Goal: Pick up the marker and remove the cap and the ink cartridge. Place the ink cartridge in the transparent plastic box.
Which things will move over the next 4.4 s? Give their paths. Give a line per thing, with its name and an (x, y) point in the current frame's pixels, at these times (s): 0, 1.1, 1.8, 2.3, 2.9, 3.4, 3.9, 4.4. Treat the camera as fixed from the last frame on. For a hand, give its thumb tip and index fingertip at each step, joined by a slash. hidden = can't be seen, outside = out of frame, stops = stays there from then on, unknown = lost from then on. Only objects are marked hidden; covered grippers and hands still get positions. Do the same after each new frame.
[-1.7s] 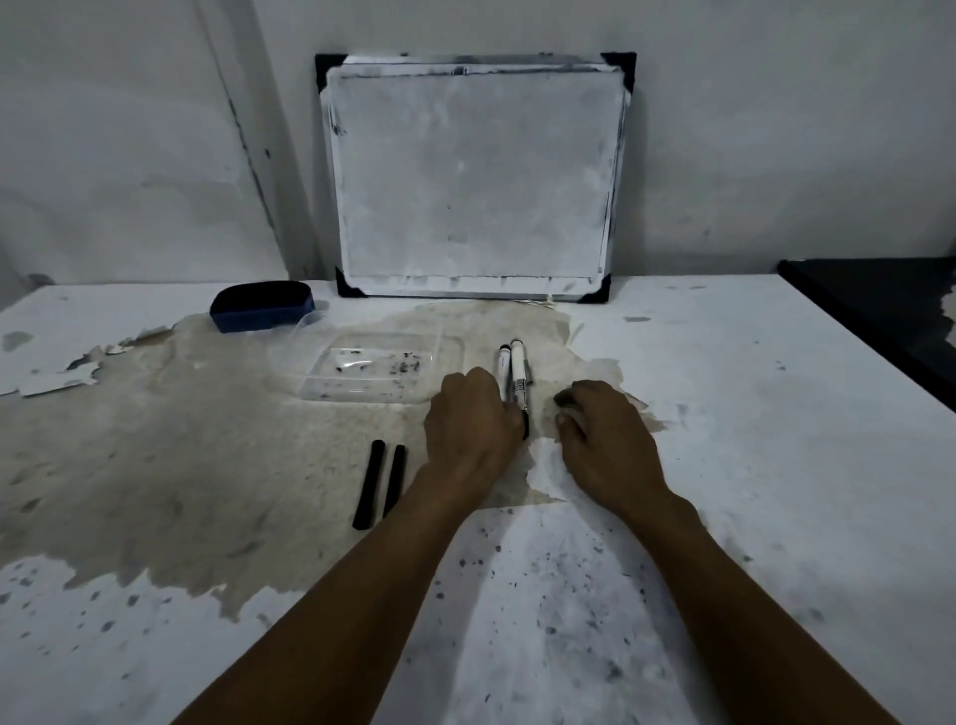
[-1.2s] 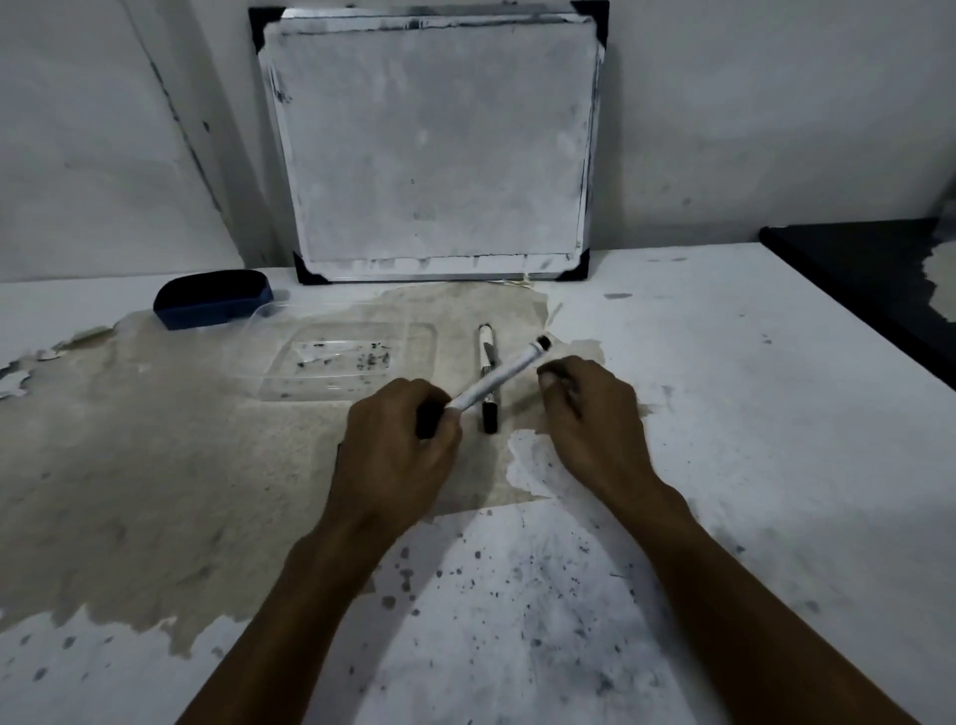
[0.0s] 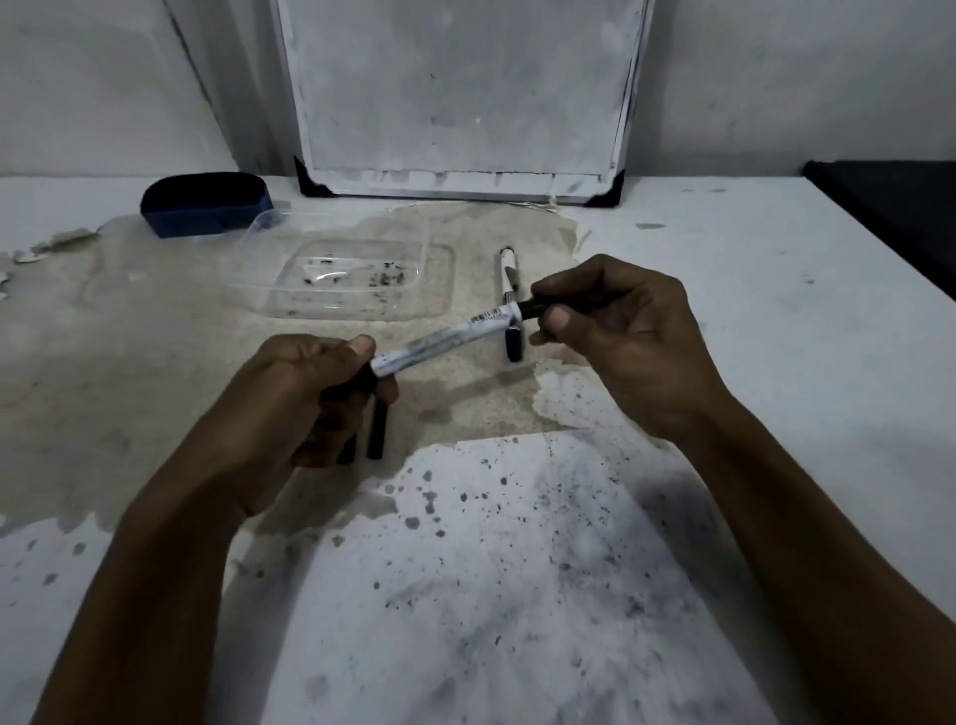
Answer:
white marker with black ends: (426, 348) (376, 354) (342, 323) (88, 278) (27, 270) (150, 300) (187, 319) (171, 314)
small black end cap: (532, 308) (550, 350) stops
thin black ink cartridge: hidden (482, 361) (498, 349) (346, 229) (296, 281) stops
thin black ink cartridge: (378, 425) (378, 425) (378, 425) (378, 425) (378, 425) (378, 425) (377, 297) (306, 245)
left hand: (367, 338)/(394, 397) (352, 338)/(362, 336) (288, 321)/(310, 320) (51, 290)/(66, 300) outside/(26, 301) (107, 299)/(119, 317) (147, 322)/(171, 331) (140, 321)/(168, 336)
right hand: (545, 316)/(535, 291) (530, 361)/(533, 330) (499, 364)/(503, 343) (357, 250)/(369, 229) (335, 256)/(338, 234) (346, 417)/(378, 351) (378, 279)/(406, 235) (315, 232)/(360, 209)

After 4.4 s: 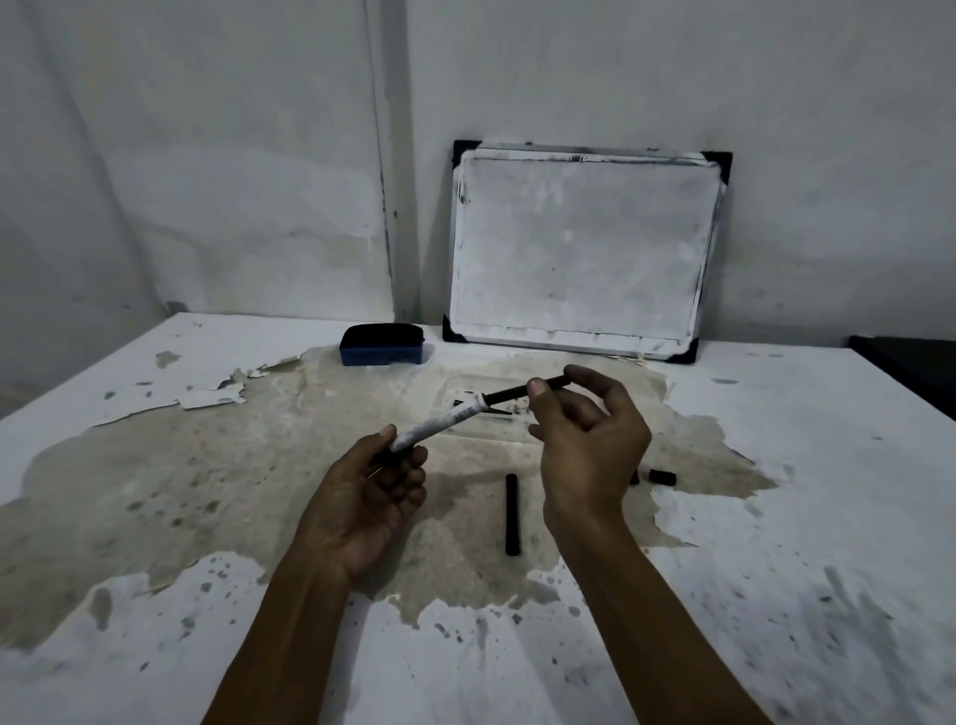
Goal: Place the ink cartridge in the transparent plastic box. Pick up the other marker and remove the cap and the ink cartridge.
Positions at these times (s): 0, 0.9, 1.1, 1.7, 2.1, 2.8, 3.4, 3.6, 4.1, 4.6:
white marker with black ends: (430, 428) (473, 442) (476, 446) (482, 453) (485, 460) (491, 490) (443, 475) (447, 499) (443, 508) (445, 509)
white marker with gray clip: (633, 477) (633, 477) (633, 477) (633, 477) (633, 477) (633, 477) (633, 477) (633, 477) (612, 426) (617, 502)
small black end cap: (662, 478) (662, 478) (662, 482) (556, 447) (563, 444) (555, 509) (450, 429) (451, 455) stops
white and black end cap: (612, 398) (612, 398) (612, 398) (612, 398) (612, 398) (612, 398) (612, 398) (612, 398) (589, 394) (535, 461)
left hand: (404, 430)/(414, 441) (434, 450)/(448, 448) (436, 451)/(454, 452) (443, 454)/(460, 457) (449, 461)/(461, 462) (465, 468)/(467, 471) (453, 478)/(440, 503) (459, 498)/(434, 525) (466, 483)/(431, 515) (540, 467)/(545, 452)
right hand: (532, 382)/(561, 370) (659, 476)/(667, 447) (667, 485)/(668, 474) (561, 456)/(558, 439) (570, 452)/(564, 436) (546, 522)/(555, 504) (596, 462)/(606, 462) (610, 440)/(641, 442) (604, 428)/(623, 437) (600, 493)/(574, 517)

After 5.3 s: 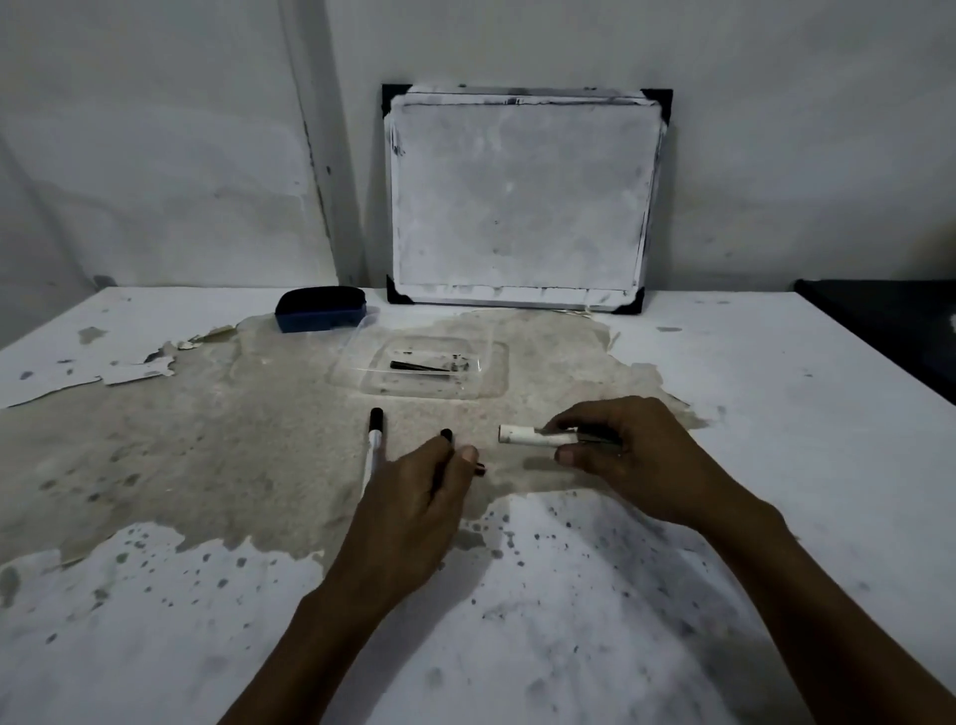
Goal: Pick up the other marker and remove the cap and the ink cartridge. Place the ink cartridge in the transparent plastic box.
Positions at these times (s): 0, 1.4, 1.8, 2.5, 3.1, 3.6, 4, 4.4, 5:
white marker with gray clip: (559, 437) (496, 371) (502, 419) (464, 449) (436, 424) (521, 416) (559, 421) (592, 428) (607, 431)
white and black end cap: (475, 468) (496, 537) stops
left hand: (473, 440)/(459, 501) (505, 529)/(490, 491) (498, 518)/(486, 487) (453, 480)/(455, 471) (501, 425)/(498, 424) (463, 425)/(439, 397) (460, 433)/(451, 413) (475, 439)/(467, 417) (492, 440)/(483, 415)
right hand: (555, 453)/(541, 429) (556, 355)/(518, 357) (564, 382)/(517, 380) (537, 418)/(495, 409) (525, 355)/(533, 370) (549, 386)/(536, 414) (569, 392)/(555, 415) (578, 395)/(573, 420) (584, 394)/(589, 418)

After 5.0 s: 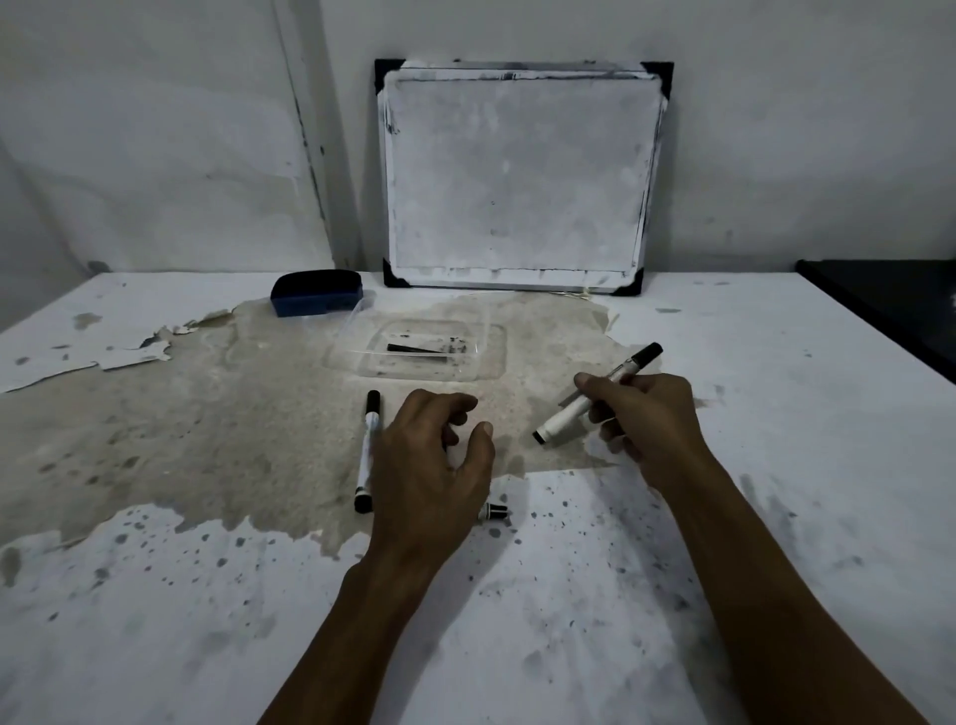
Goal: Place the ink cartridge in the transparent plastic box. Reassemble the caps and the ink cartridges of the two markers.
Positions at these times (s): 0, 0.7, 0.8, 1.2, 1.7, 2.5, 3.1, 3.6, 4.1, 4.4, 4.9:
white marker with gray clip: (596, 395) (584, 379) (594, 374) (595, 373) (597, 370) (592, 380) (586, 374) (579, 380) (581, 378) (587, 378) (586, 386)
white and black end cap: (496, 511) (496, 511) (496, 511) (496, 511) (496, 511) (496, 511) (496, 511) (496, 511) (496, 511) (496, 511) (492, 466)
thick black ink cartridge: (539, 438) (504, 415) (490, 410) (412, 318) (429, 347) stops
thick black ink cartridge: (439, 440) (439, 440) (439, 440) (439, 440) (439, 440) (452, 436) (486, 344) (506, 347) (533, 351) hidden hidden
left hand: (488, 419)/(479, 394) (505, 424)/(498, 414) (476, 420)/(472, 411) (388, 313)/(383, 309) (405, 341)/(396, 336) (463, 422)/(441, 431) (478, 345)/(481, 343) (530, 356)/(512, 340) (550, 370)/(530, 343) (546, 387)/(524, 344) (501, 468)/(499, 457)
right hand: (581, 374)/(586, 397) (571, 356)/(556, 379) (580, 353)/(566, 375) (584, 352)/(573, 370) (587, 351)/(577, 368) (577, 359)/(570, 379) (576, 357)/(567, 370) (572, 362)/(553, 371) (578, 362)/(560, 372) (584, 361)/(570, 375) (573, 366)/(560, 381)

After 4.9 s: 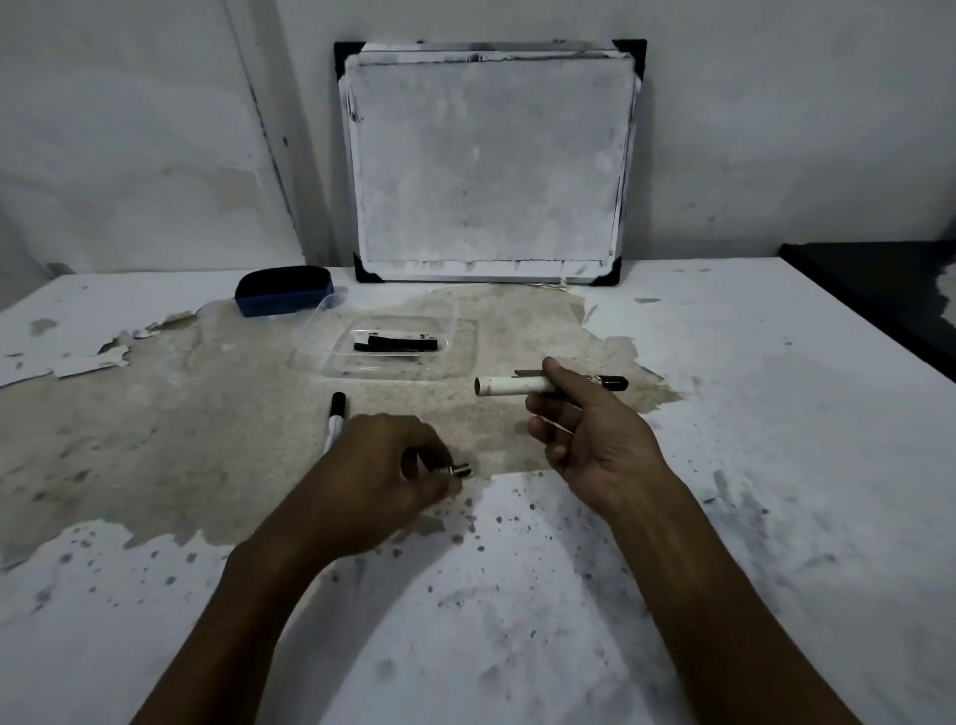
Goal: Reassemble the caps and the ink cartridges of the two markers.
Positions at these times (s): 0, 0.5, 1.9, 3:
white marker with black ends: (332, 433) (332, 433) (332, 433) (326, 460)
white marker with gray clip: (551, 384) (544, 387) (451, 387) (358, 455)
white and black end cap: (454, 471) (454, 404) (439, 303) (359, 399)
left hand: (462, 473)/(461, 461) (471, 411)/(463, 383) (271, 400)/(279, 423) (344, 434)/(332, 463)
right hand: (538, 364)/(524, 380) (528, 367)/(511, 386) (465, 400)/(417, 389) (349, 457)/(365, 443)

